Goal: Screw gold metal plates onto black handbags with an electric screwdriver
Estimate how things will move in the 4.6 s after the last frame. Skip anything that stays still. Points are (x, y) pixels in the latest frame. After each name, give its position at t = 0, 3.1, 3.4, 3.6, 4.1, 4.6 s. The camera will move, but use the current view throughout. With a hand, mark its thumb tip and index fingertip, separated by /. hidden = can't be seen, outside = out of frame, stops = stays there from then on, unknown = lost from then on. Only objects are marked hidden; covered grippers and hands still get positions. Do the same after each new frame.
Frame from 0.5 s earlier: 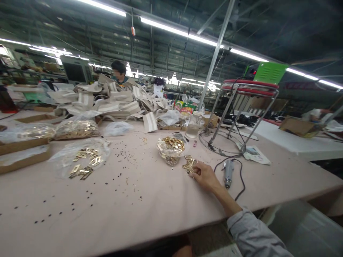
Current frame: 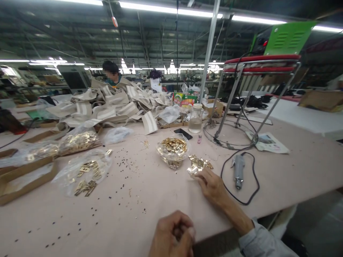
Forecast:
bunch of loose gold metal plates: (199, 166) hidden (208, 168) (201, 166) (199, 166) (197, 165)

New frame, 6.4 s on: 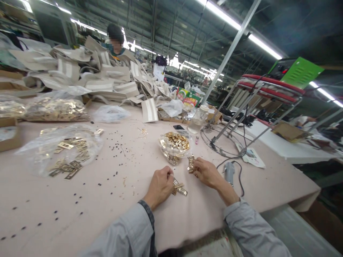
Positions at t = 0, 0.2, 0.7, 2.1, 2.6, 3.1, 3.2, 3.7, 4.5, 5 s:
bunch of loose gold metal plates: (192, 164) (192, 164) (190, 165) (179, 193) stops
right hand: (197, 171)/(194, 171) (197, 172)/(194, 171) (193, 170)/(189, 166) (198, 174)/(196, 170) (202, 175)/(200, 172) (202, 178)/(198, 174) (202, 179)/(199, 176) (203, 180)/(203, 179) (206, 178)/(207, 174) (203, 179)/(203, 180)

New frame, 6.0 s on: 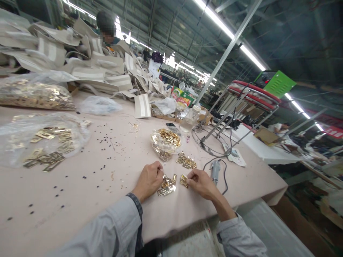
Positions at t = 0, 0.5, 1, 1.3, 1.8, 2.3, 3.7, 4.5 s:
right hand: (189, 178)/(190, 180) (188, 167)/(186, 165) (183, 162)/(181, 162) (182, 169)/(182, 168) (185, 154)/(183, 151) (186, 153)/(186, 154) (189, 164)/(189, 165) (187, 159)/(186, 158)

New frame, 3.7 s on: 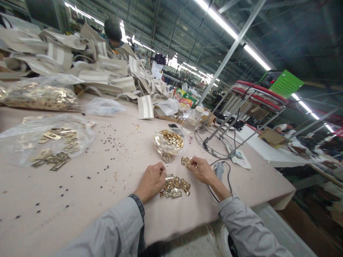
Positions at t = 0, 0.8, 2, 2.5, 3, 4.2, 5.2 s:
right hand: (191, 166)/(191, 166) (190, 161)/(189, 160) (192, 161)/(195, 159) (190, 158)/(190, 157) (189, 167)/(188, 164) (192, 161)/(192, 159) (199, 174)/(198, 169)

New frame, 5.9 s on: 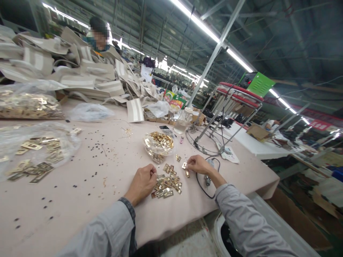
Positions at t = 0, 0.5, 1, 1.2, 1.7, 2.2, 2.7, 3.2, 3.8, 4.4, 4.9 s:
clear plastic bag of gold metal plates: (159, 146) (159, 146) (159, 146) (159, 146) (159, 146) (159, 146) (159, 146) (156, 147) (142, 149) stops
bunch of loose gold metal plates: (167, 184) (167, 184) (173, 178) (175, 172) (183, 169) (180, 166) (183, 164) stops
left hand: (153, 175)/(155, 176) (157, 176)/(156, 176) (149, 175)/(149, 180) (150, 179)/(148, 184) (150, 179)/(148, 186) (148, 180)/(148, 187) (151, 160)/(145, 163) (156, 143)/(149, 140) (136, 142)/(129, 140) stops
right hand: (186, 168)/(188, 167) (186, 170)/(187, 164) (156, 210)/(148, 203) (169, 182)/(164, 180) (165, 185)/(159, 177) (178, 167)/(173, 163) (169, 138)/(172, 137) (166, 138)/(165, 141) (158, 145)/(160, 134) (155, 145)/(151, 145) (147, 146)/(144, 145)

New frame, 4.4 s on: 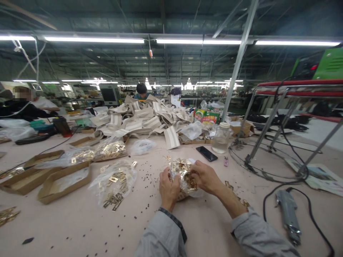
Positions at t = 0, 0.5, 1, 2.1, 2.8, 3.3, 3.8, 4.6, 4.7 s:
right hand: (195, 174)/(191, 174) (187, 176)/(184, 175) (201, 166)/(202, 171) (189, 180)/(187, 176) (188, 174)/(189, 176) (213, 172)/(213, 171) (195, 168)/(194, 167) (189, 173)/(191, 173) (189, 175)/(193, 174)

